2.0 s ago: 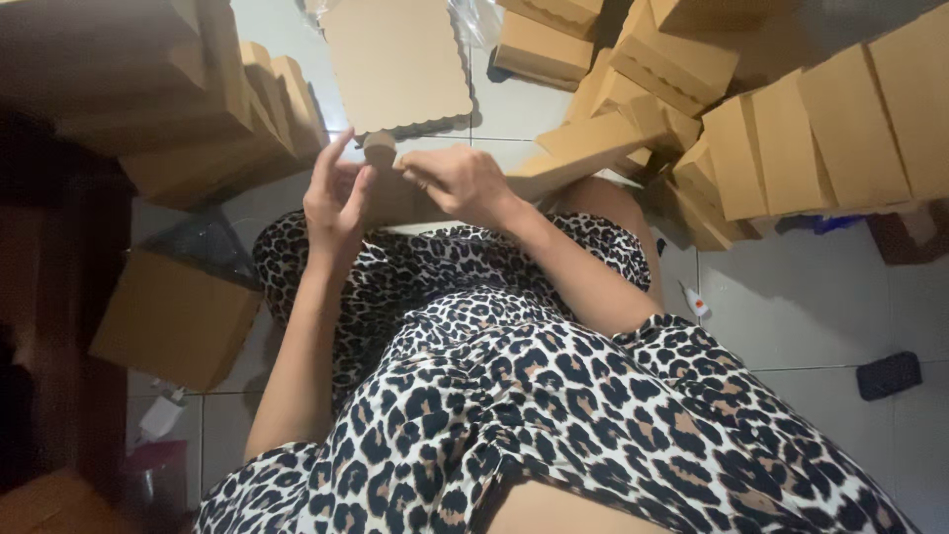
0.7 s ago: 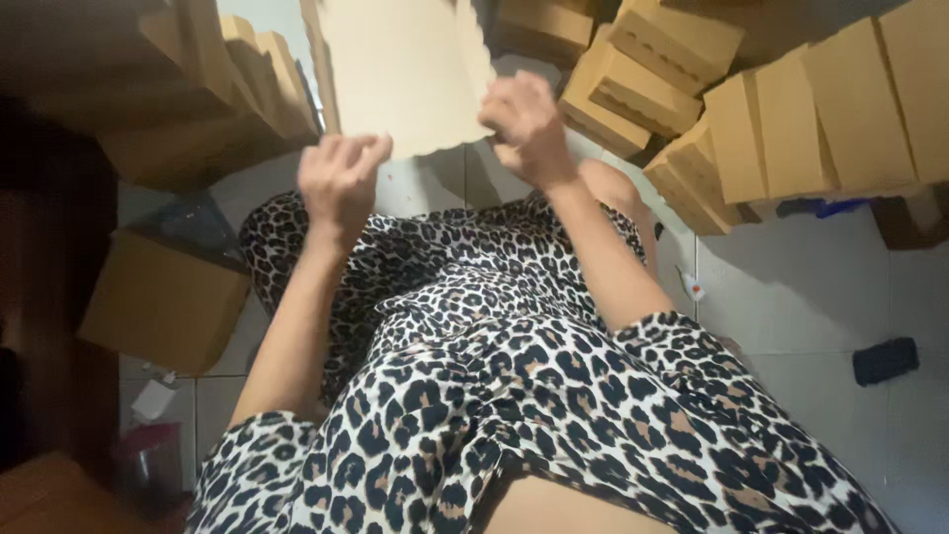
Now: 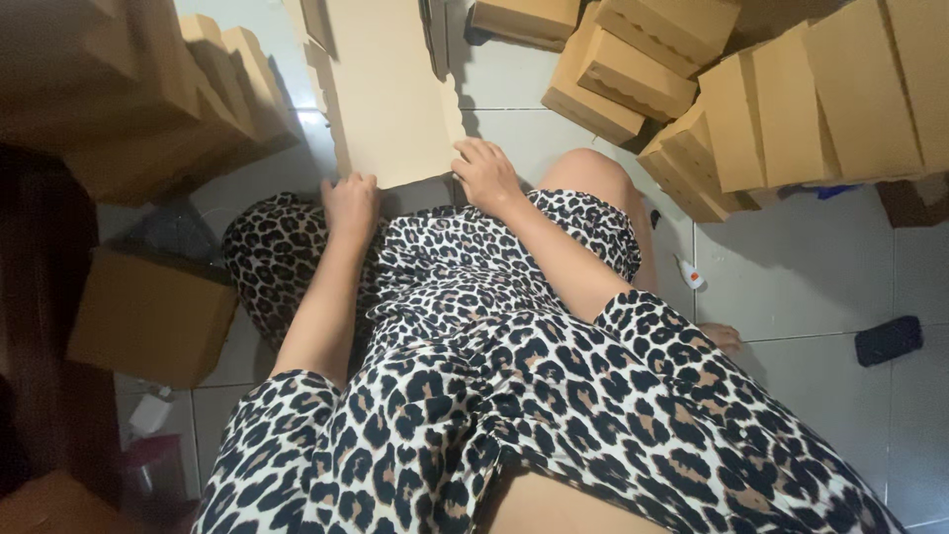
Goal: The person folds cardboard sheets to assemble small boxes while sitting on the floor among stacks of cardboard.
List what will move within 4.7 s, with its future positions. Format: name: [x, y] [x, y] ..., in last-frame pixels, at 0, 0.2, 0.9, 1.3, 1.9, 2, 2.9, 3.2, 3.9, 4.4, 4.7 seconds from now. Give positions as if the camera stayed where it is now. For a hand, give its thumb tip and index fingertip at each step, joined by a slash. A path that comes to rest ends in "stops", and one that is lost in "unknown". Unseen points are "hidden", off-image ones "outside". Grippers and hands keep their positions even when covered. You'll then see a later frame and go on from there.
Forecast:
brown scalloped cardboard box blank: [389, 92] [398, 99] [406, 99] [402, 95] [415, 72] [425, 102] [396, 80] [440, 104] [430, 206] [436, 164] [444, 173]
left hand: [373, 191]/[371, 194] [376, 196]/[371, 199] [395, 200]/[377, 195] [394, 204]/[367, 197] [375, 193]/[343, 132] [386, 192]/[358, 125] [299, 109]/[317, 106] [363, 150]/[366, 155] [341, 168]/[319, 149] [398, 186]/[368, 158] [415, 195]/[402, 201]
right hand: [462, 178]/[460, 170] [463, 189]/[465, 183] [443, 190]/[456, 184] [445, 192]/[463, 165] [514, 142]/[523, 131] [527, 127]/[538, 116] [464, 137]/[458, 123] [513, 98]/[513, 100] [484, 229]/[484, 176] [520, 179]/[484, 147] [504, 180]/[471, 139]

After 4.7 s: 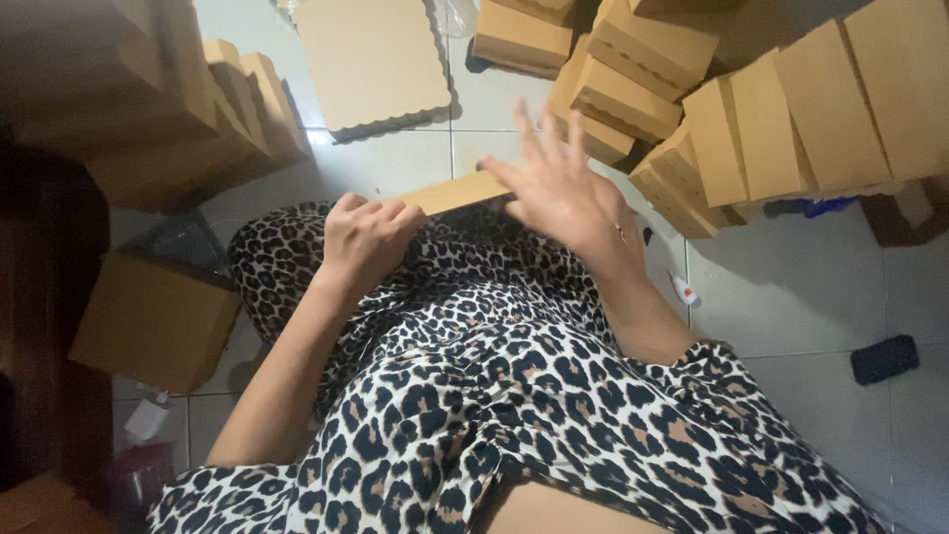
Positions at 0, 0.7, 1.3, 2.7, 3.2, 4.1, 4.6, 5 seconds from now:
brown scalloped cardboard box blank: [449, 194] [440, 220] [421, 201] [439, 223] [441, 204] [428, 212] [428, 96] [406, 112]
left hand: [421, 215]/[409, 220] [395, 227]/[356, 230] [369, 208]/[331, 212] [377, 166]/[400, 157] [409, 164]/[367, 109] [409, 171]/[354, 179] [368, 148]/[324, 119] [360, 140]/[343, 115]
right hand: [506, 201]/[476, 163] [490, 207]/[505, 206] [481, 187]/[469, 174] [455, 192]/[432, 125] [445, 173]/[436, 149] [452, 174]/[480, 170] [529, 80]/[523, 103] [475, 154]/[490, 140]

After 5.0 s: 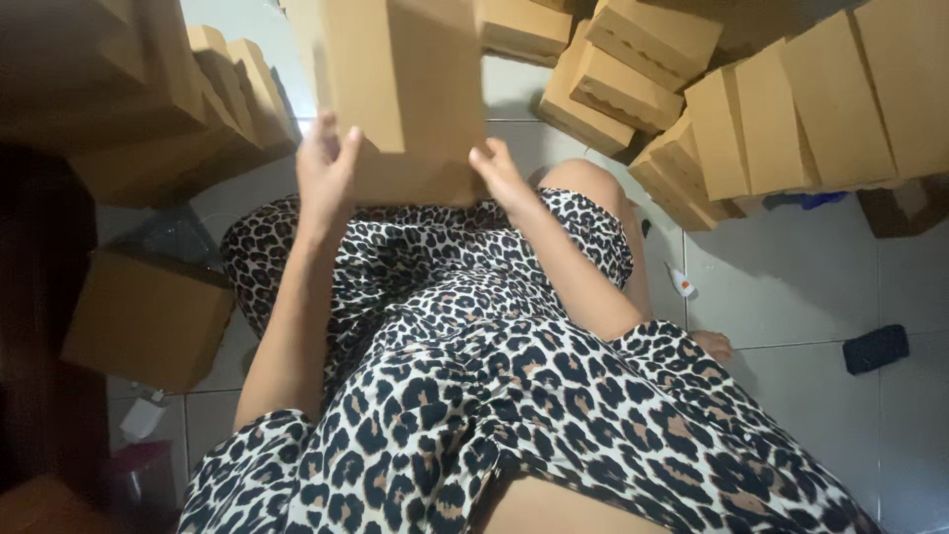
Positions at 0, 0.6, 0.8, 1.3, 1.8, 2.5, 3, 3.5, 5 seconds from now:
brown scalloped cardboard box blank: [408, 104] [424, 138] [424, 139] [423, 138] [416, 136] [399, 128] [378, 98] [398, 96] [382, 88]
brown scalloped cardboard box blank: hidden hidden hidden hidden [452, 129] [489, 138] [471, 130] [470, 135] [492, 115]
left hand: [360, 133]/[343, 106] [438, 187]/[445, 177] [446, 194]/[451, 176] [446, 199]/[451, 188] [428, 193]/[428, 194] [379, 161]/[377, 164] [344, 102]/[343, 106] [365, 113]/[365, 88] [412, 165]/[405, 156]
right hand: [477, 148]/[492, 133] [446, 169]/[467, 138] [448, 170]/[468, 137] [452, 173]/[473, 138] [448, 187]/[473, 146] [490, 164]/[529, 138] [499, 154]/[524, 124] [463, 170]/[506, 107] [434, 171]/[438, 160]

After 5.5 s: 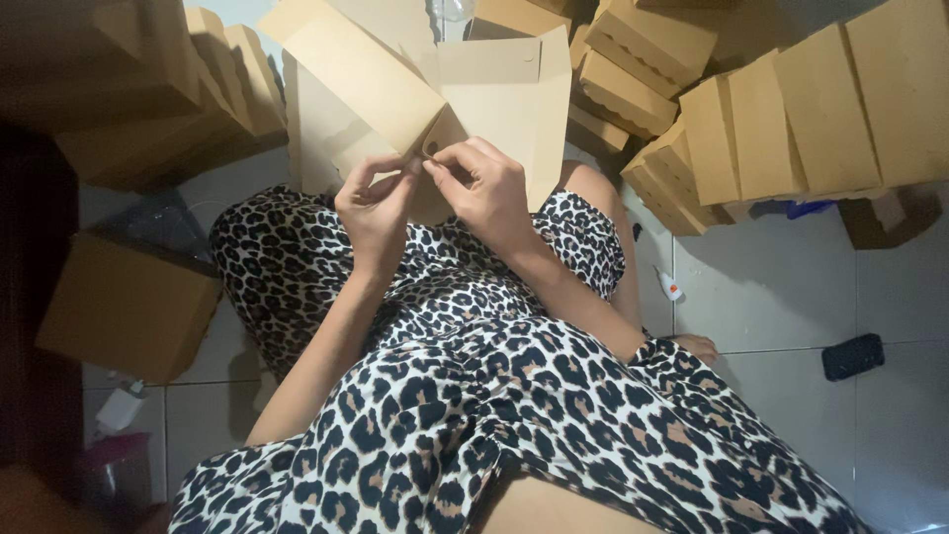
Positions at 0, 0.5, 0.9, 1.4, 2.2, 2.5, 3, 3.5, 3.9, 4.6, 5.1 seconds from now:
brown scalloped cardboard box blank: [378, 86] [381, 87] [377, 104] [409, 145] [440, 94] [481, 106] [463, 119] [445, 102] [458, 97] [449, 103] [449, 105]
left hand: [414, 168]/[409, 161] [409, 171]/[408, 161] [392, 171]/[390, 156] [381, 246]/[394, 220] [440, 160]/[434, 148] [461, 173]/[456, 176] [444, 182]/[441, 186] [456, 136]/[459, 140] [466, 158]/[475, 126] [461, 155]/[463, 163] [465, 163]/[462, 162]
right hand: [430, 165]/[435, 160] [427, 171]/[433, 162] [430, 190]/[432, 178] [433, 37]/[424, 45] [430, 57]/[453, 51] [467, 115]/[481, 82] [486, 102]/[477, 68] [469, 171]/[483, 158] [471, 155]/[492, 136] [484, 157]/[485, 156] [483, 155]/[489, 154]

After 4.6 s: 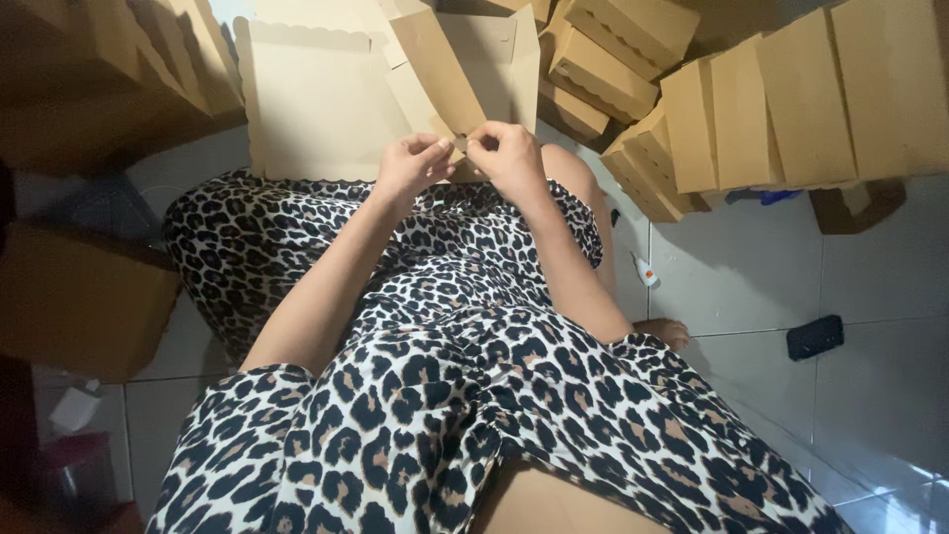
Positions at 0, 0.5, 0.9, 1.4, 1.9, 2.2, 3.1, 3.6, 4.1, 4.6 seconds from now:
brown scalloped cardboard box blank: [433, 86] [433, 88] [438, 86] [439, 86] [418, 83] [424, 85] [395, 60] [457, 54] [464, 28] [469, 45]
left hand: [444, 141]/[446, 149] [449, 149]/[446, 149] [443, 150]/[445, 153] [440, 147]/[441, 148] [426, 148]/[425, 147] [415, 147]/[422, 160] [343, 34]/[343, 35] [396, 40]/[372, 8] [473, 100]/[478, 91] [411, 9]/[402, 21]
right hand: [469, 143]/[470, 143] [468, 141]/[474, 141] [473, 146]/[473, 150] [459, 151]/[461, 155] [441, 144]/[445, 146] [424, 161]/[428, 152] [447, 142]/[421, 83] [465, 136]/[445, 114] [536, 68]/[552, 11] [531, 82]/[527, 63]

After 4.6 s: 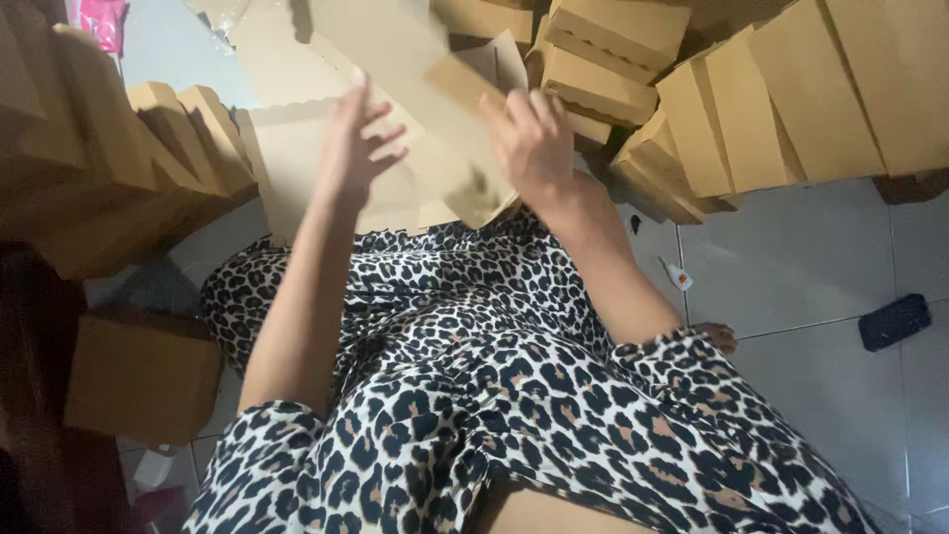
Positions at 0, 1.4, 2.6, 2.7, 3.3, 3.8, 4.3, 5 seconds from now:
brown scalloped cardboard box blank: [430, 104] [347, 301] [282, 303] [299, 294] [342, 206] [335, 233] [320, 259] [310, 231]
left hand: [368, 84]/[368, 89] [380, 265]/[376, 231] [355, 287]/[356, 274] [365, 287]/[366, 275] [381, 220]/[389, 207] [386, 241]/[394, 209] [390, 229]/[385, 218] [376, 234]/[394, 226]
right hand: [498, 126]/[490, 109] [431, 204]/[440, 198] [376, 249]/[391, 251] [388, 242]/[405, 245] [394, 219]/[403, 208] [396, 210]/[407, 204] [395, 208]/[407, 210] [382, 223]/[386, 217]

